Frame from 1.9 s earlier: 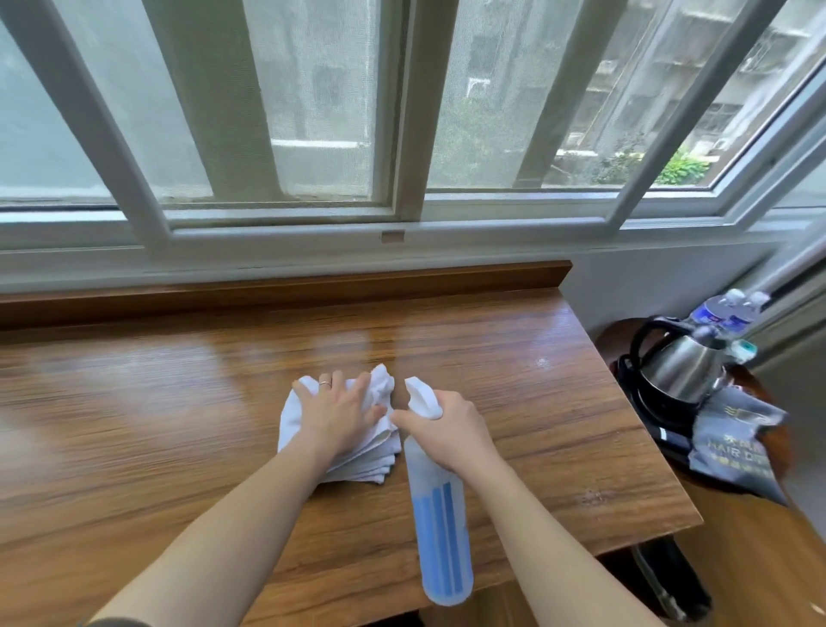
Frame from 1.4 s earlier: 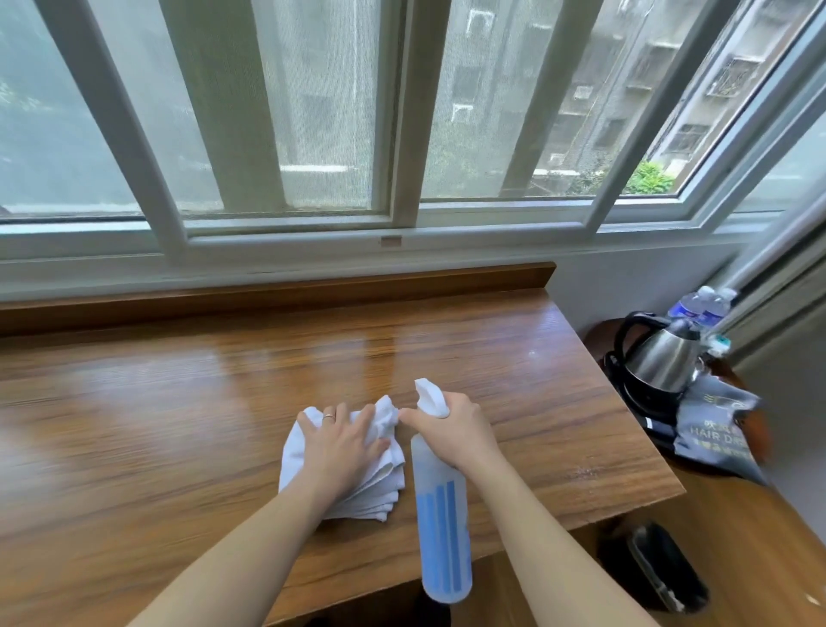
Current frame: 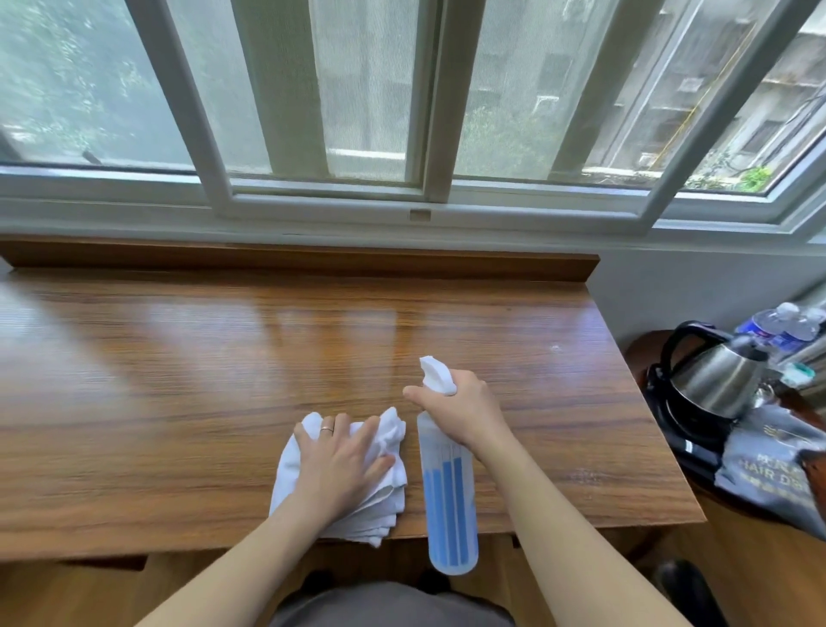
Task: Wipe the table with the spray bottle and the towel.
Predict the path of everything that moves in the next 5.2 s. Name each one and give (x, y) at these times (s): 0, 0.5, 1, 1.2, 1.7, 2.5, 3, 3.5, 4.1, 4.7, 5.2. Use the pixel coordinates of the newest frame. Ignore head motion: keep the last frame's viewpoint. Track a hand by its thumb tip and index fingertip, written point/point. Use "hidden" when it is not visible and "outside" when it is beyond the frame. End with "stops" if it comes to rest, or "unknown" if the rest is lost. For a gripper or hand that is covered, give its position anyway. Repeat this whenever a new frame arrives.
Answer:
white folded towel: (341, 478) (347, 447) (340, 492) (340, 503) (361, 439) (353, 481) (349, 490) (386, 504) (409, 427) (409, 493) (418, 436)
spray bottle with blue liquid: (447, 471) (452, 502) (449, 508) (457, 510) (483, 527) (488, 581) (493, 598) (501, 552) (526, 511) (528, 511) (533, 503)
left hand: (383, 457)/(368, 428) (393, 422)/(375, 396) (385, 472)/(368, 441) (385, 486)/(374, 453) (404, 413)/(387, 387) (400, 453)/(383, 422) (395, 462)/(379, 435) (432, 483)/(414, 458) (451, 396)/(429, 381) (458, 477)/(435, 450) (457, 410)/(433, 398)
right hand: (408, 385)/(426, 404) (410, 412)/(431, 431) (411, 416)/(433, 434) (421, 418)/(441, 437) (442, 440)/(464, 455) (441, 483)/(465, 499) (448, 500)/(471, 520) (463, 464)/(483, 485) (485, 435)/(509, 452) (489, 430)/(513, 448) (494, 423)/(519, 440)

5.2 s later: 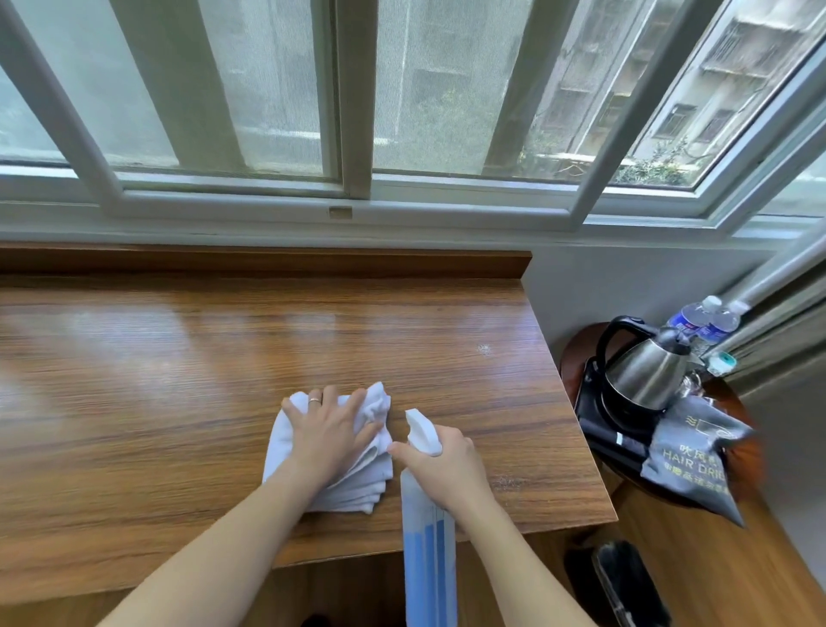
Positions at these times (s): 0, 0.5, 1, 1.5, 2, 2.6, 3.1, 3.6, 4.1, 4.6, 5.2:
white folded towel: (330, 451) (328, 468) (334, 489) (340, 426) (343, 462) (343, 376) (343, 421) (342, 381) (343, 364) (342, 384) (346, 353)
spray bottle with blue liquid: (427, 527) (435, 511) (457, 478) (479, 454) (453, 413) (443, 386) (435, 375) (436, 373) (436, 362) (433, 361) (432, 351)
left hand: (372, 423)/(351, 409) (375, 449)/(354, 425) (380, 458)/(360, 432) (379, 403)/(354, 391) (386, 434)/(369, 412) (378, 353)/(359, 346) (385, 403)/(369, 381) (379, 350)/(364, 346) (381, 344)/(364, 332) (385, 363)/(370, 350) (385, 324)/(370, 321)
right hand: (394, 442)/(418, 460) (399, 424)/(424, 441) (411, 402)/(431, 421) (432, 382)/(461, 392) (412, 345)/(427, 360) (407, 329)/(432, 337) (399, 318)/(417, 330) (400, 316)/(412, 332) (401, 310)/(420, 319) (394, 309)/(420, 315) (397, 298)/(407, 316)

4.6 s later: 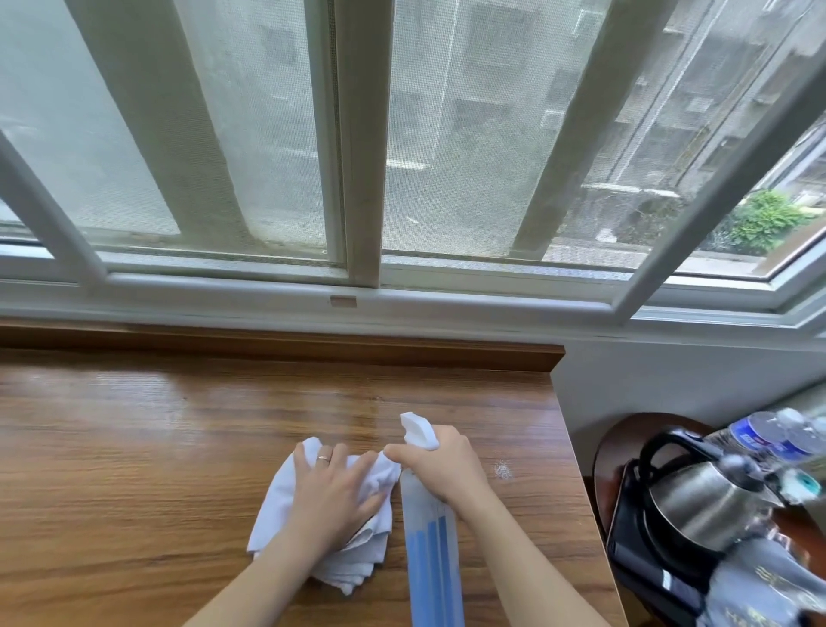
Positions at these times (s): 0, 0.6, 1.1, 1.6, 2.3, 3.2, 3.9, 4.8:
white folded towel: (325, 515) (335, 469) (342, 425) (339, 465) (349, 410) (358, 411) (354, 477) (366, 429)
spray bottle with blue liquid: (430, 529) (430, 511) (428, 496) (427, 483) (430, 485) (440, 492) (458, 507) (473, 504)
left hand: (378, 490)/(364, 467) (383, 437)/(368, 424) (390, 402)/(372, 380) (387, 444)/(373, 418) (386, 394)/(369, 382) (403, 387)/(387, 365) (402, 460)/(386, 441) (406, 417)/(388, 398)
right hand: (388, 446)/(419, 457) (393, 434)/(405, 450) (395, 423)/(413, 438) (393, 412)/(400, 422) (394, 415)/(413, 430) (408, 419)/(428, 434) (428, 426)/(439, 439) (442, 425)/(460, 442)

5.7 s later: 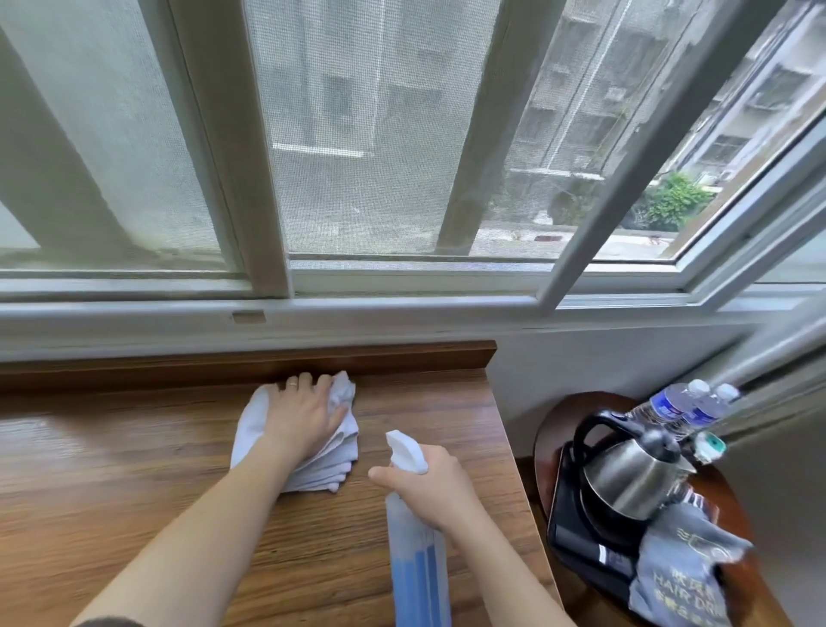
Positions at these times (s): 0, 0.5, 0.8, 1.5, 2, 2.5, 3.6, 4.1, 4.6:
white folded towel: (298, 434) (286, 501) (282, 521) (285, 518) (306, 491) (327, 435) (334, 438) (337, 511) (341, 428)
spray bottle with blue liquid: (417, 549) (451, 576) (457, 585) (447, 610) (462, 574) (459, 544) (473, 552) (469, 566) (483, 578)
left hand: (339, 409)/(313, 399) (336, 469)/(308, 457) (334, 486)/(306, 473) (335, 481)/(308, 471) (354, 459)/(328, 449) (371, 404)/(345, 383) (374, 411)/(352, 389) (382, 481)/(358, 456) (375, 403)/(353, 382)
right hand: (373, 468)/(400, 479) (399, 488)/(421, 496) (404, 499)/(428, 495) (396, 516)/(418, 521) (410, 486)/(429, 499) (413, 459)/(442, 472) (426, 461)/(452, 474) (424, 470)/(443, 483) (434, 479)/(461, 498)

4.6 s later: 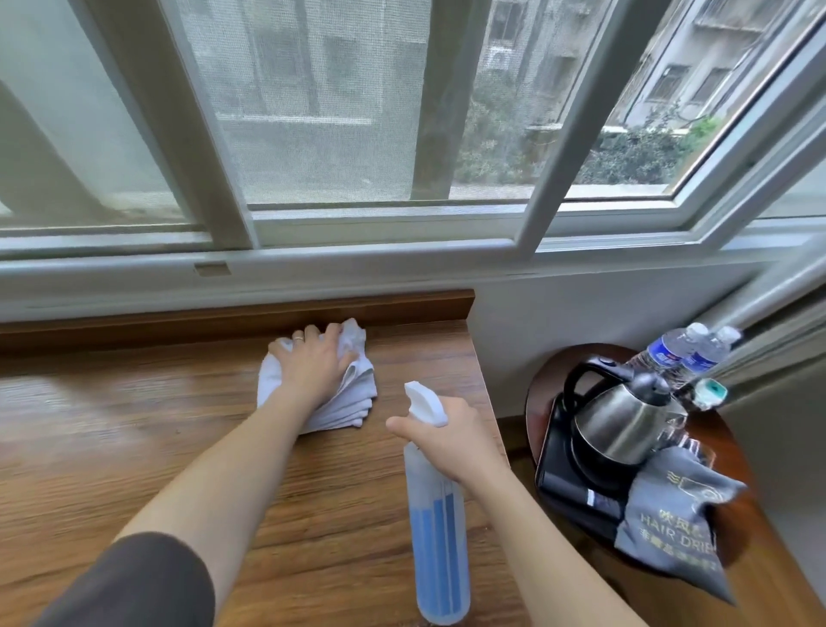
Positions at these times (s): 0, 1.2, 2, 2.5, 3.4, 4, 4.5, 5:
white folded towel: (319, 379) (315, 418) (308, 473) (312, 436) (301, 499) (301, 491) (302, 522) (304, 615)
spray bottle with blue liquid: (436, 507) (429, 578) (425, 577) (422, 606) outside outside outside outside
left hand: (351, 353)/(330, 334) (353, 388)/(333, 367) (353, 444)/(334, 421) (354, 414)/(334, 385) (343, 468)/(323, 429) (337, 461)/(324, 426) (344, 498)/(328, 458) (352, 577)/(333, 539)
right hand: (389, 415)/(418, 434) (378, 474)/(413, 490) (375, 472)/(402, 485) (376, 492)/(411, 510) (383, 619)/(424, 620) outside outside (392, 625)/outside

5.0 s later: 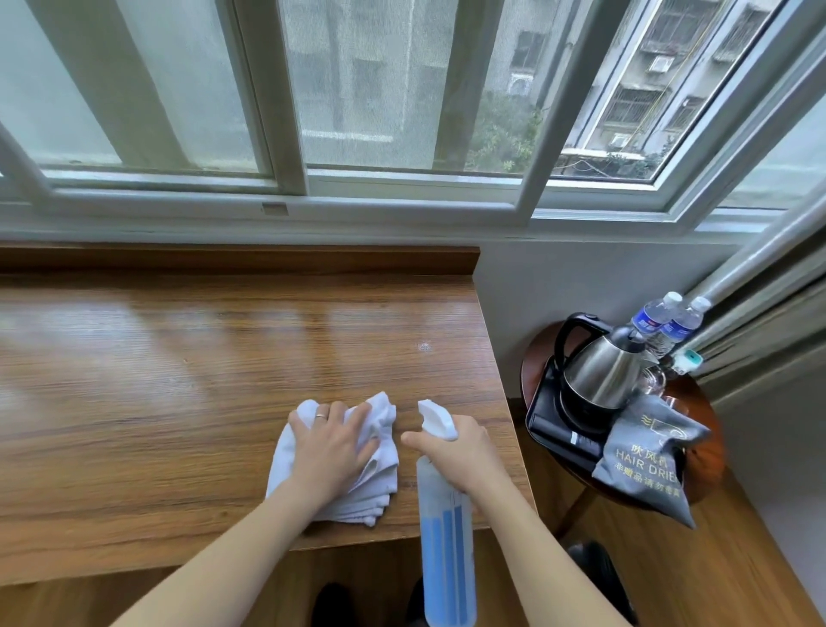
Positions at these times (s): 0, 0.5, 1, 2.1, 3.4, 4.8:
white folded towel: (334, 462) (338, 418) (331, 504) (345, 505) (337, 489) (399, 531)
spray bottle with blue liquid: (444, 516) (458, 541) (438, 548) (486, 602) (514, 621) (529, 578)
left hand: (372, 437)/(358, 414) (374, 395)/(358, 377) (369, 484)/(355, 455) (379, 481)/(360, 459) (370, 457)/(351, 432) (437, 511)/(420, 485)
right hand: (406, 432)/(426, 447) (419, 455)/(440, 470) (406, 457)/(422, 468) (442, 511)/(463, 514) (454, 543)/(467, 538) (475, 495)/(495, 507)

